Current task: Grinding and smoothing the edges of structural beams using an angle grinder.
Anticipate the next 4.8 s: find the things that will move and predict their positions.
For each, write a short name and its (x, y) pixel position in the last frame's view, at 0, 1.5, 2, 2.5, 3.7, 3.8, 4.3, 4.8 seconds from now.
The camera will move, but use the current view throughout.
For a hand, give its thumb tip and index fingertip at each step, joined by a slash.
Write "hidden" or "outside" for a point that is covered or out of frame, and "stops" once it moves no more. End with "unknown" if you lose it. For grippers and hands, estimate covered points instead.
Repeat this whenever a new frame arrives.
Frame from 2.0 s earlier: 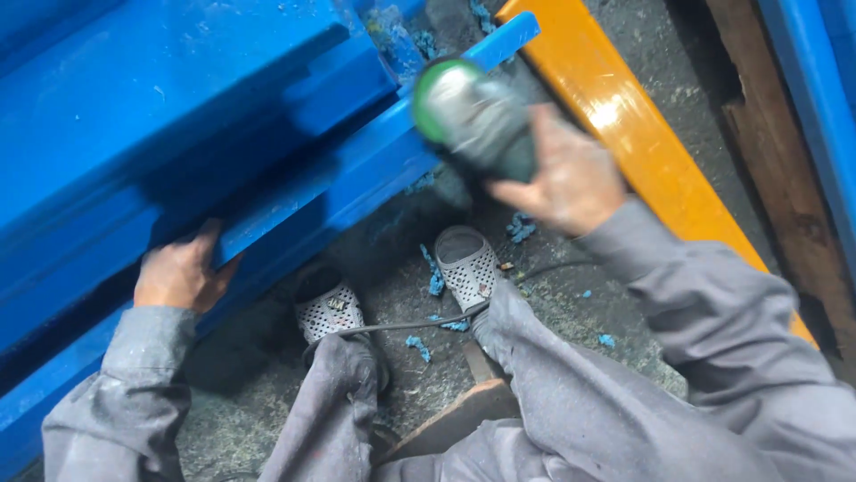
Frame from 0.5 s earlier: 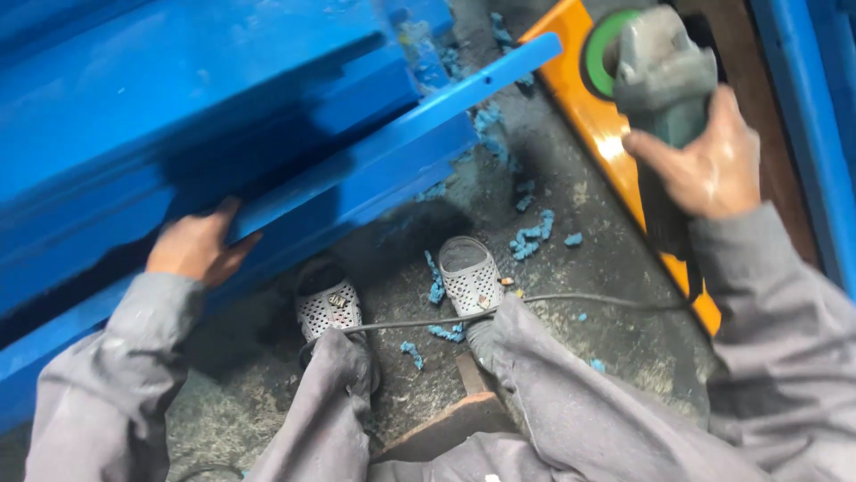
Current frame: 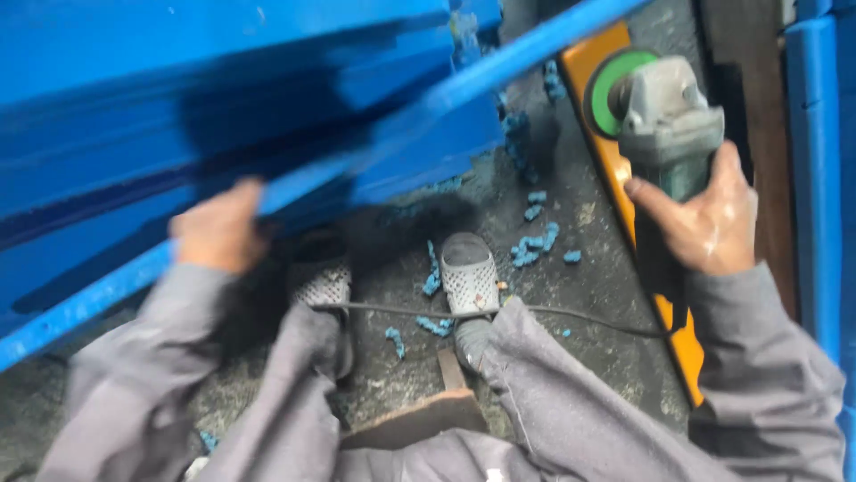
angle grinder with green disc: (669, 161) (480, 120) (614, 58) (590, 119) (185, 332) (147, 357) (70, 400) (85, 379)
long blue beam: (301, 181) (276, 195) (308, 185) (370, 137) (249, 244) (237, 254) (226, 284) (233, 275)
left hand: (274, 222)/(258, 196) (237, 238)/(223, 217) (250, 240)/(239, 214) (77, 345)/(63, 312) (108, 369)/(85, 347) (113, 371)/(90, 348) (127, 369)/(103, 344) (128, 363)/(107, 342)
right hand: (629, 181)/(689, 156) (467, 165)/(509, 113) (580, 94)/(632, 63) (568, 151)/(615, 121) (201, 372)/(201, 310) (166, 396)/(158, 333) (103, 433)/(76, 379) (115, 411)/(93, 352)

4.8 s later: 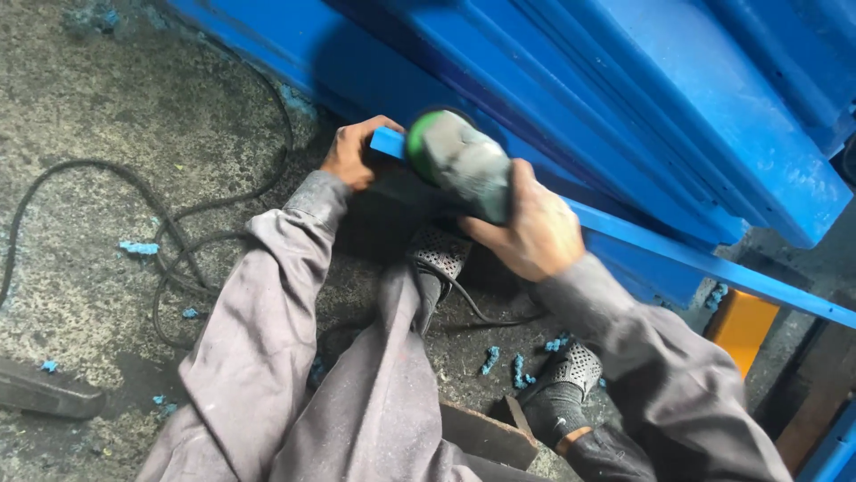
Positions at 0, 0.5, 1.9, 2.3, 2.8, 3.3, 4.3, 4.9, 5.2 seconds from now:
angle grinder with green disc: (473, 179) (649, 249) (716, 295) (652, 251) (798, 390) (673, 262) (751, 364) (756, 470) outside
long blue beam: (609, 225) (604, 203) (643, 204) (669, 217) (637, 194) (668, 212) (645, 219) (704, 261) (651, 216)
left hand: (383, 160)/(398, 133) (389, 154)/(403, 124) (427, 139)/(439, 109) (440, 137)/(466, 118) (452, 132)/(464, 116) (489, 154)/(495, 132) (517, 182)/(531, 151) (605, 245)/(646, 214) (586, 222)/(658, 198)
right hand: (467, 225)/(511, 174) (619, 277)/(665, 255) (685, 322)/(743, 311) (629, 289)/(678, 267) (758, 393)/(809, 402) (653, 295)/(701, 268) (726, 365)/(759, 375) (754, 465)/(758, 465) outside

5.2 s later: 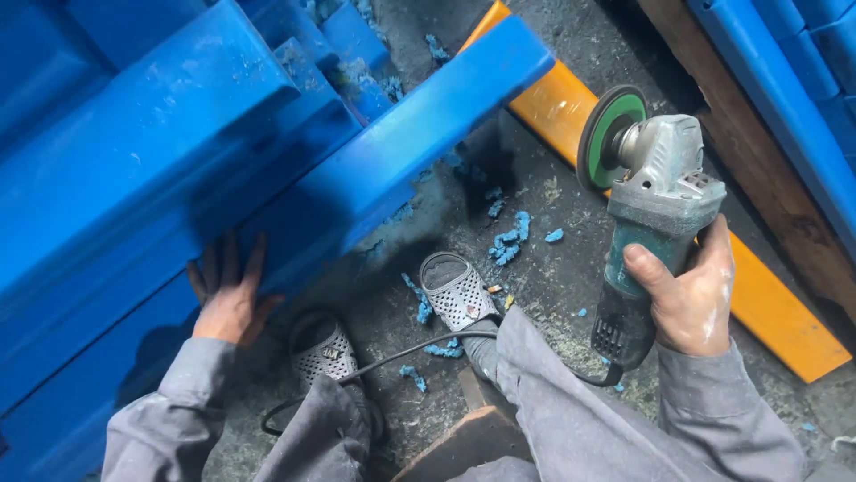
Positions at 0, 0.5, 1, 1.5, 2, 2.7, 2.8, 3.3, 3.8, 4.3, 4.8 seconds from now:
angle grinder with green disc: (653, 228) (685, 222) (723, 215) (680, 236) (547, 219) (524, 216) (532, 215) (585, 201) (556, 205) (512, 227) (509, 220)
long blue beam: (261, 254) (275, 257) (378, 252) (479, 244) (384, 253) stops
long blue beam: hidden hidden (97, 352) (97, 352) (97, 352) (72, 319) (54, 328) outside (47, 378) (74, 353) (119, 323)
left hand: (272, 297)/(254, 233) (275, 316)/(245, 238) (351, 289)/(407, 258) (495, 295)/(523, 279) (236, 325)/(175, 273) (233, 308)/(182, 282) (229, 315)/(173, 284) (84, 324)/outside outside (231, 355)/(171, 352) (278, 321)/(232, 270)
right hand: (625, 250)/(673, 198) (659, 243)/(689, 195) (711, 236)/(730, 195) (679, 259)/(678, 231) (535, 256)/(564, 207) (507, 243)/(544, 197) (517, 241)/(549, 199) (585, 222)/(590, 215) (541, 219)/(570, 186) (495, 248)/(529, 204) (489, 245)/(524, 204)

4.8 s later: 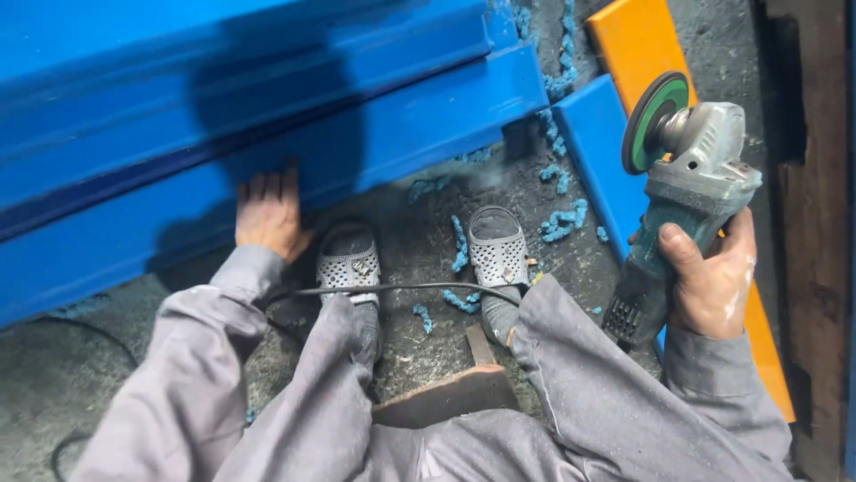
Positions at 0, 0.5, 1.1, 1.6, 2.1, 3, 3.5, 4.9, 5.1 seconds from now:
angle grinder with green disc: (682, 212) (694, 212) (564, 173) (542, 145) (522, 151) (655, 148) (677, 105) (603, 19) (485, 109)
long blue beam: (261, 185) (298, 199) (283, 188) (326, 180) (361, 179) (258, 205) (389, 160) (372, 126) (410, 114)
left hand: (317, 232)/(285, 161) (309, 241)/(281, 167) (295, 202)/(282, 172) (297, 199)/(280, 176) (292, 198)/(274, 170) (281, 225)/(249, 211) (366, 222)/(361, 185) (349, 209)/(329, 189) (348, 203)/(328, 186)
right hand: (662, 231)/(692, 199) (669, 229)/(705, 192) (537, 226)/(588, 178) (531, 195)/(584, 149) (516, 200)/(564, 144) (622, 180)/(695, 151) (642, 133)/(720, 94) (574, 78)/(642, 14) (495, 153)/(536, 87)

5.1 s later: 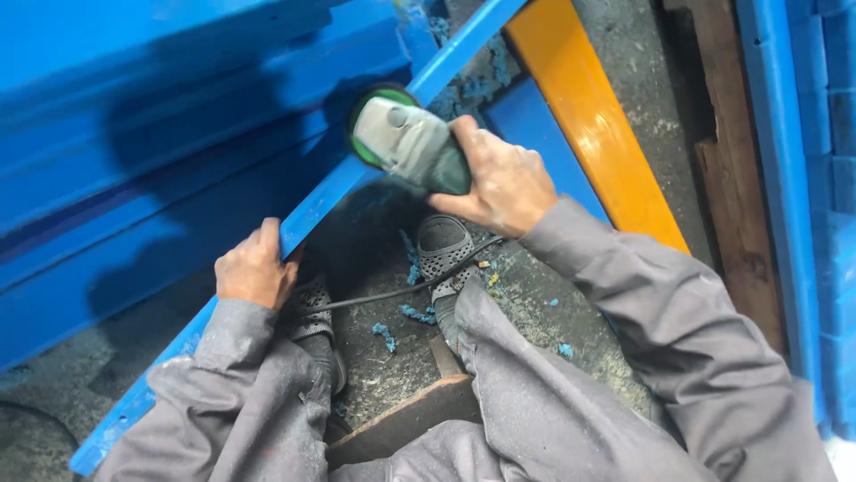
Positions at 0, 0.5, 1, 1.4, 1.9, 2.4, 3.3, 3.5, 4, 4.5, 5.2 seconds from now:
angle grinder with green disc: (425, 150) (616, 26) (595, 97) (554, 111) (632, 14) (446, 149) (570, 75) (469, 136) (468, 142) (424, 177) (596, 66)
long blue beam: (328, 194) (328, 202) (344, 185) (361, 156) (412, 96) (413, 120) (402, 132) (395, 137) (391, 138) (383, 142) (400, 139)
left hand: (301, 250)/(278, 235) (269, 288)/(251, 257) (166, 374)/(149, 339) (253, 291)/(235, 266) (256, 268)/(233, 248) (254, 273)/(237, 254) (248, 290)/(235, 266) stops
right hand: (441, 191)/(472, 125) (595, 53)/outside (579, 130)/(630, 92) (532, 134)/(591, 92) (615, 49)/outside (446, 191)/(481, 131) (550, 120)/(594, 80) (468, 186)/(501, 133) (467, 190)/(498, 136) (427, 222)/(452, 167) (571, 108)/(620, 67)

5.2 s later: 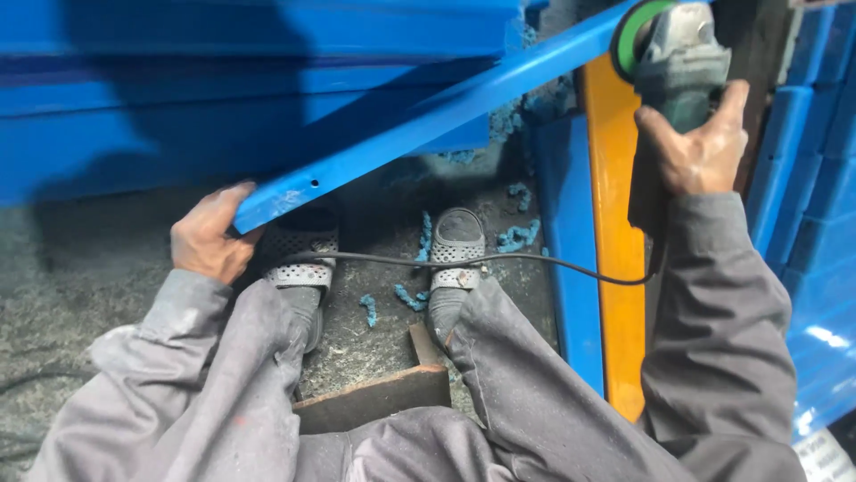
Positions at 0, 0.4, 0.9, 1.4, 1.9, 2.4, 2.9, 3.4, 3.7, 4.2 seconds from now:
angle grinder with green disc: (679, 94) (397, 188) (319, 236) (382, 233) (398, 238) (457, 194) (636, 226) (723, 269) (773, 268) (807, 254)
long blue beam: (468, 103) (478, 83) (454, 100) (465, 111) (459, 115) (469, 93) (567, 32) (533, 57) (535, 34) (501, 192)
left hand: (263, 213)/(252, 185) (267, 214)/(251, 183) (277, 220)/(265, 189) (274, 225)/(269, 192) (277, 223)/(268, 191) (268, 222)/(254, 187) (417, 157)/(406, 87) (500, 104)/(523, 12) (344, 194)/(391, 88) (383, 221)/(474, 188)
right hand: (643, 125)/(699, 102) (408, 234)/(435, 170) (336, 282)/(335, 208) (389, 283)/(402, 213) (400, 284)/(415, 214) (453, 241)/(489, 185) (612, 236)/(656, 223) (718, 274)/(730, 262) (786, 275)/(771, 251) (828, 266)/(794, 239)

